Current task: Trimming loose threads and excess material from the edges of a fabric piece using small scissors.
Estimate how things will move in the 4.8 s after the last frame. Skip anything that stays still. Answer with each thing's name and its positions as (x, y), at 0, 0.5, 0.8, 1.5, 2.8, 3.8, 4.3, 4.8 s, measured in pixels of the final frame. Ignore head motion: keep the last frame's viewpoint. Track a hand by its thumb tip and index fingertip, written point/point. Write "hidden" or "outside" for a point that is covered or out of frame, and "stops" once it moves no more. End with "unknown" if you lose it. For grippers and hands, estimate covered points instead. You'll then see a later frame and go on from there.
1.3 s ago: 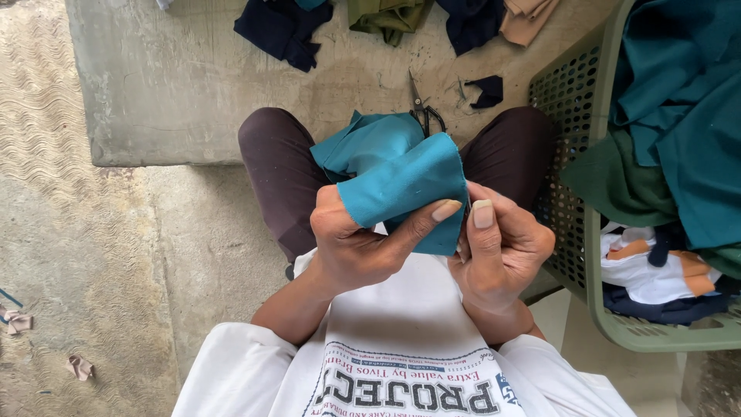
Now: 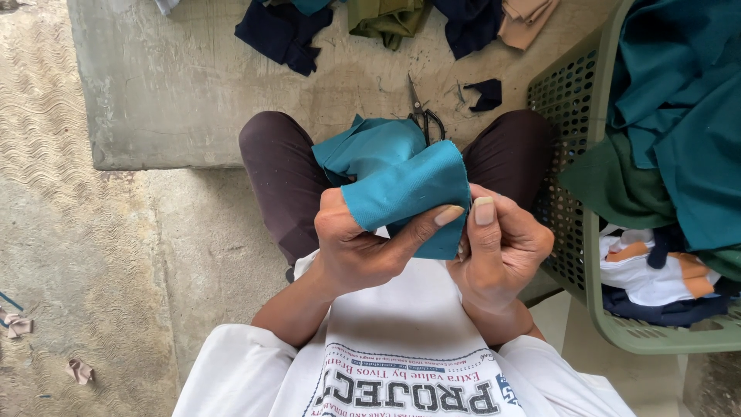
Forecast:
teal fabric piece: (402, 185) (399, 184) (398, 183) (396, 173) (426, 78) (235, 38) (291, 49) (382, 17)
small red thread snips: hidden (501, 193) (497, 183) (487, 177) (730, 76) hidden hidden (463, 122)
left hand: (445, 209)/(439, 200) (443, 216)/(432, 214) (437, 226)/(431, 214) (435, 219)/(423, 207) (289, 45)/(297, 28) (209, 3)/outside outside outside
right hand: (479, 205)/(460, 187) (478, 192)/(473, 160) (454, 175)/(454, 152) (447, 163)/(448, 172) (674, 70)/(671, 103) (453, 93)/(484, 77) (397, 43)/(392, 60) (503, 18)/(511, 45)

